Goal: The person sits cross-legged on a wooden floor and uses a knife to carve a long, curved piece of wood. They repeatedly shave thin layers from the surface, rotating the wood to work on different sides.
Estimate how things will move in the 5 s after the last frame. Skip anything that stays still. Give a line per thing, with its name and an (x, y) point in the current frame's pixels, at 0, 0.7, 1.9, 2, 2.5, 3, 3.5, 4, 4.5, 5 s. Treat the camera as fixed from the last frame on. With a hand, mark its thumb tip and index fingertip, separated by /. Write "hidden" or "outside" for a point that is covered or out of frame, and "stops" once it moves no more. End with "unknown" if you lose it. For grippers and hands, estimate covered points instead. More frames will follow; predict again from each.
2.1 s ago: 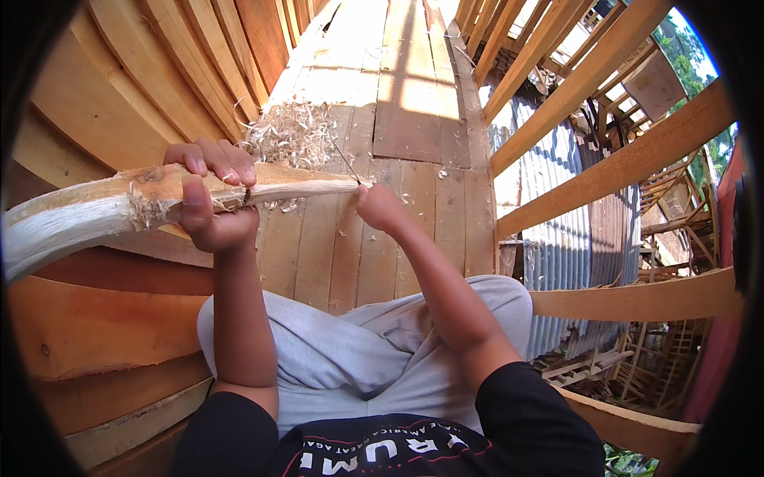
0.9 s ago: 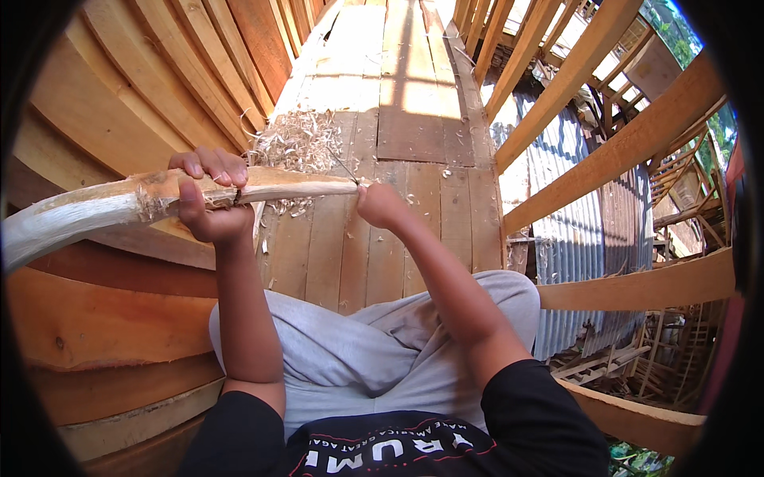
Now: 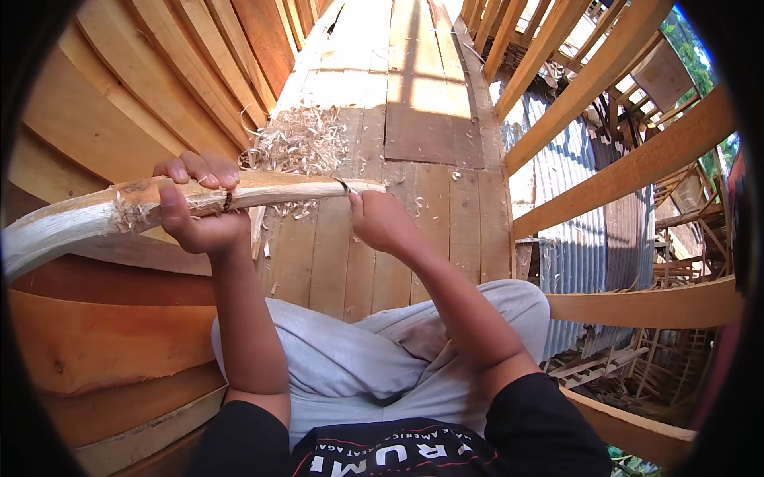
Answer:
long curved piece of wood: (191, 197) (189, 194) (190, 193) (191, 193) (194, 189) (187, 192) (173, 210) (144, 238) (134, 248) (134, 252)
carving knife: (351, 193) (350, 193) (349, 193) (358, 192) (384, 189) (377, 194) (400, 187) (419, 221) (411, 216) (419, 207)
left hand: (164, 188)/(182, 174) (148, 185)/(175, 176) (150, 189)/(175, 177) (149, 190)/(174, 178) (157, 177)/(180, 168) (150, 184)/(172, 175) (133, 203)/(156, 188) (80, 261)/(105, 235) (76, 263)/(100, 237) (76, 262)/(98, 238)
right hand: (358, 199)/(365, 213) (355, 202)/(364, 217) (356, 200)/(365, 212) (364, 198)/(371, 213) (385, 196)/(389, 212) (378, 204)/(387, 217) (397, 194)/(404, 207) (414, 244)/(421, 225) (406, 238)/(414, 212) (417, 219)/(418, 213)

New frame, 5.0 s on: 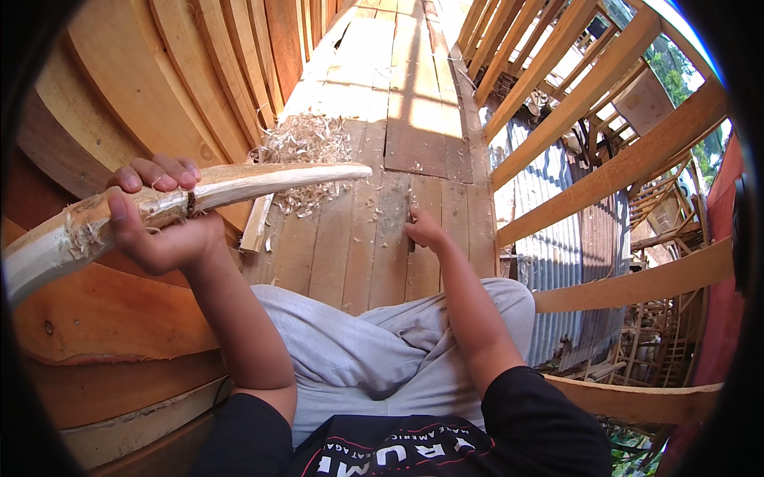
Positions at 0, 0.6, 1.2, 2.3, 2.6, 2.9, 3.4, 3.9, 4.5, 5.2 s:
long curved piece of wood: (179, 202) (188, 196) (197, 188) (205, 181) (201, 183) (200, 181) (224, 176) (198, 198) (174, 214) (178, 217)
carving knife: (411, 215) (404, 199) (426, 180) (469, 166) (461, 169) (463, 171) (444, 170) (413, 201) (370, 250) (392, 263)
left hand: (111, 198)/(138, 182) (113, 199)/(140, 180) (126, 192)/(152, 168) (136, 181)/(162, 159) (133, 184)/(157, 163) (137, 182)/(160, 165) (150, 175)/(175, 159) (130, 199)/(153, 174) (124, 212)/(144, 180) (116, 217)/(140, 182)
right hand: (409, 225)/(409, 220) (399, 208)/(400, 193) (421, 185)/(429, 170) (450, 177)/(453, 165) (458, 177)/(454, 171) (466, 179)/(461, 165) (448, 172)/(444, 171) (401, 213)/(415, 198) (361, 263)/(380, 240) (363, 271)/(393, 256)

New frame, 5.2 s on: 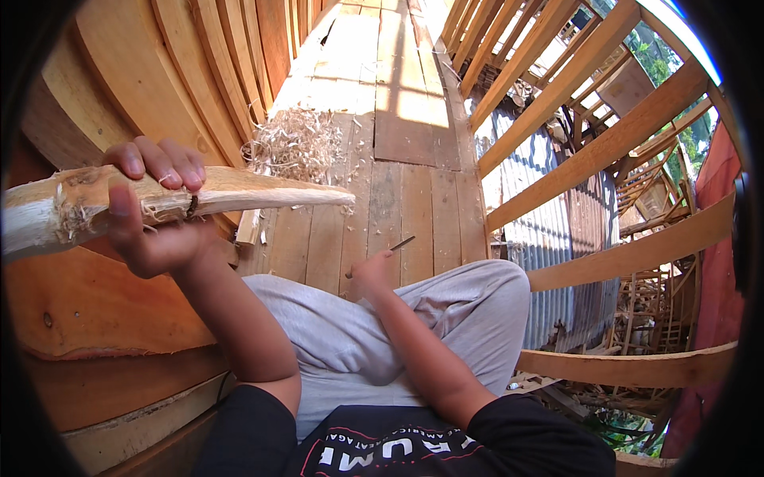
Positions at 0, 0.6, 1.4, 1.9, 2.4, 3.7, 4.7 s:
long curved piece of wood: (179, 197) (176, 199) (166, 200) (160, 201) (155, 205) stops
carving knife: (386, 253) (361, 245) (365, 257) (354, 246) (337, 222) (349, 213) (370, 182)
left hand: (115, 196)/(140, 163) (112, 198)/(137, 168) (87, 217)/(117, 175) (77, 225)/(108, 178) (71, 233)/(102, 184) stops
right hand: (356, 262)/(386, 246) (347, 267)/(382, 244) (368, 280)/(371, 260) (356, 275)/(361, 248) (343, 242)/(341, 211) (351, 235)/(354, 227) (364, 200)/(370, 192)

